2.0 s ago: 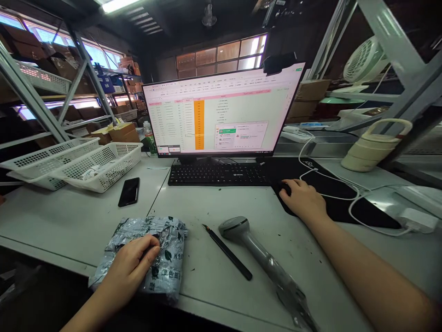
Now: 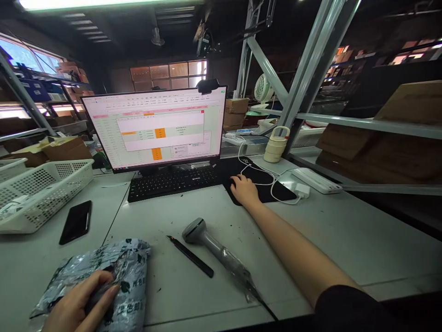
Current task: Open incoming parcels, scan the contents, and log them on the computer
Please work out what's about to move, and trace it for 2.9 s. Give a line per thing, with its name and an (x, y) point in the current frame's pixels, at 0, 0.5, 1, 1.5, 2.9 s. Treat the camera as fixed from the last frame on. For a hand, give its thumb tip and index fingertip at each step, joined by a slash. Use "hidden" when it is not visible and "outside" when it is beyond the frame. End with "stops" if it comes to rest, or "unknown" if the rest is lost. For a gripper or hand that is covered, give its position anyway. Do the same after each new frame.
gray patterned plastic parcel: hidden hidden hidden (90, 297) (80, 301)
black utility knife: (191, 256) (191, 256) (191, 256) (191, 256) (195, 246)
black computer mouse: (235, 184) (236, 184) (234, 185) (228, 196) (228, 196)
right hand: (233, 184)/(231, 178) (233, 184)/(232, 178) (232, 184)/(233, 177) (185, 233)/(176, 225) (149, 277)/(148, 279)

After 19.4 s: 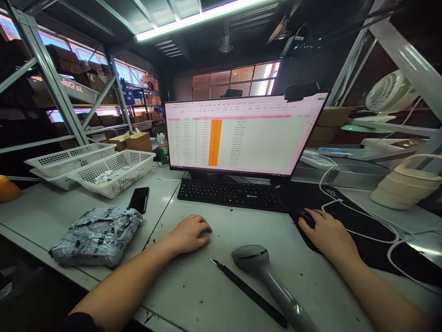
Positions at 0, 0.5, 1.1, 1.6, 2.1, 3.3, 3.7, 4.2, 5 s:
right hand: (300, 215)/(306, 211) (301, 217)/(306, 211) (302, 216)/(308, 212) (303, 216)/(309, 211) (302, 216)/(309, 213) (302, 217)/(302, 212) (302, 217)/(302, 212) (307, 218)/(314, 212) (309, 219)/(308, 214)

